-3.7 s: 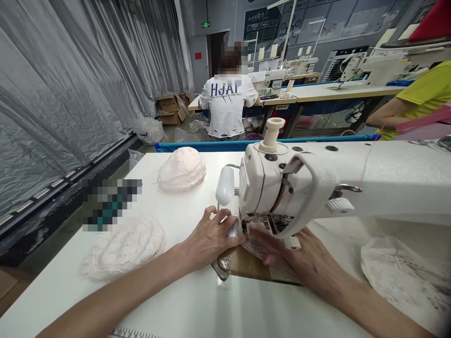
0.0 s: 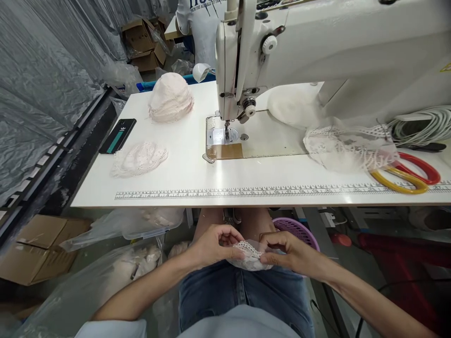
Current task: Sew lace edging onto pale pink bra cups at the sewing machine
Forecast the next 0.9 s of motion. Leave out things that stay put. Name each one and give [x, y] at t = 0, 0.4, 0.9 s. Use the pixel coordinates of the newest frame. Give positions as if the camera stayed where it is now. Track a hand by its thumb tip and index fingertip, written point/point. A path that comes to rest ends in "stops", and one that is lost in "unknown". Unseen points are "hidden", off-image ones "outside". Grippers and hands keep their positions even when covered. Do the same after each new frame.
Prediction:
right hand: [258, 258]/[259, 263] [254, 262]/[256, 263] [252, 253]/[255, 255]

